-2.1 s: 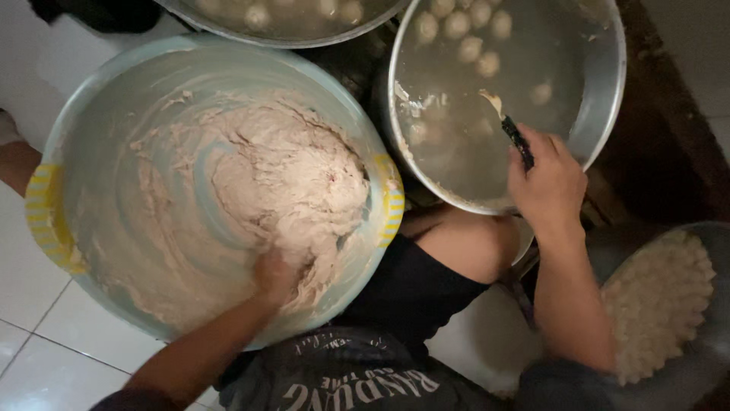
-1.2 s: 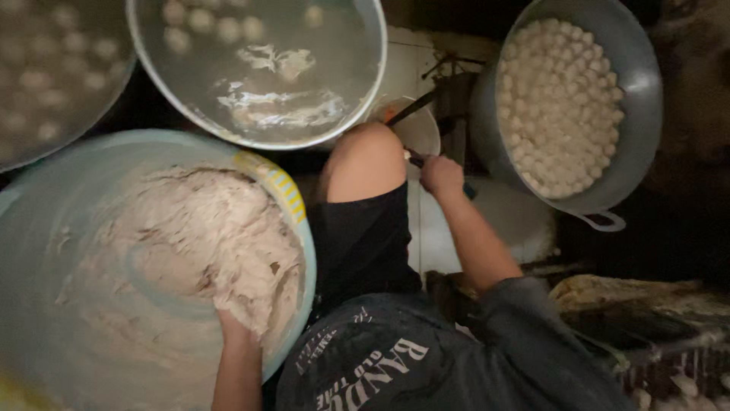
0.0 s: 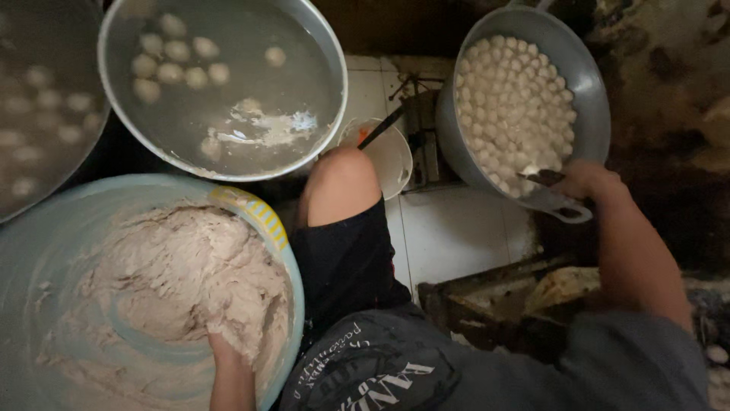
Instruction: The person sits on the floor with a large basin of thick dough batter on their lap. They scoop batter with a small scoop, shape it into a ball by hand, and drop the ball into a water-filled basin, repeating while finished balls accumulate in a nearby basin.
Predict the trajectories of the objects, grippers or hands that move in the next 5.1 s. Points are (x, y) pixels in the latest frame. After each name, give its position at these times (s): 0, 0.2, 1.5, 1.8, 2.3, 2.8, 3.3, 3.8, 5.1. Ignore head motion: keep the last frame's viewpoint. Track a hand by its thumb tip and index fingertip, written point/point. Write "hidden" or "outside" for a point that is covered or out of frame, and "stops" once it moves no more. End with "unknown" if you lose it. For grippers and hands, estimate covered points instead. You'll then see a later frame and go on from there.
small scoop with black handle: (541, 176) (523, 140) (499, 136) (476, 121) (430, 93) (283, 98) (276, 209) (293, 138) (293, 104)
mass of thick pale dough: (200, 276) (202, 278) (211, 258) (216, 258) (225, 262) (204, 261) (182, 266) (201, 262) (185, 265)
small dough ball: hidden hidden hidden hidden hidden hidden (259, 221) (271, 146) hidden
left hand: (223, 299)/(232, 284) (223, 299)/(232, 286) (122, 278)/(101, 278) (204, 232)/(191, 232) (224, 321)/(217, 319) (281, 248)/(279, 233) (275, 217)/(264, 218) (268, 221)/(257, 238) (262, 217)/(261, 224)
right hand: (550, 192)/(562, 185) (523, 157)/(540, 157) (509, 168)/(521, 167) (448, 177)/(457, 164) (431, 113)/(446, 114) (311, 111)/(306, 93) (302, 213)/(283, 199) (314, 145)/(299, 129) (312, 117)/(305, 104)

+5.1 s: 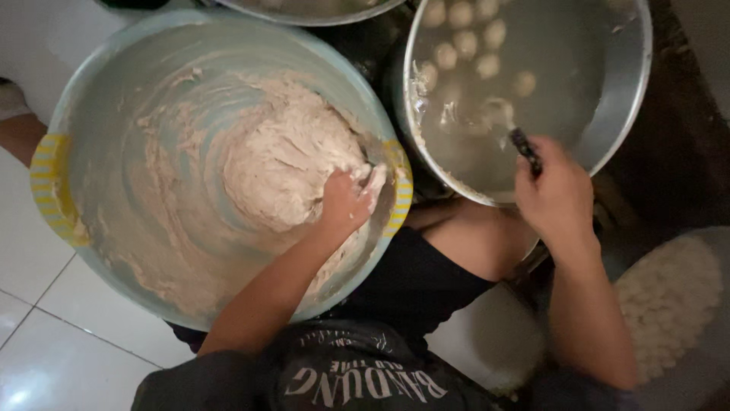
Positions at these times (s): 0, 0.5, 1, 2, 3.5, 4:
small scoop with black handle: (514, 134) (415, 205) (484, 167) (434, 196) (512, 129) (490, 138)
mass of thick pale dough: (292, 158) (290, 161) (294, 161) (285, 158) (299, 172) (302, 164)
small dough ball: hidden (391, 189) (456, 152) hidden hidden hidden
left hand: (378, 179)/(370, 182) (401, 195)/(388, 189) (374, 178)/(357, 180) (396, 185)/(381, 185) (248, 152)/(234, 146) (373, 185)/(366, 181)
right hand: (516, 161)/(522, 143) (430, 227)/(425, 199) (495, 188)/(497, 157) (458, 219)/(456, 195) (519, 161)/(525, 132) (490, 174)/(496, 146)

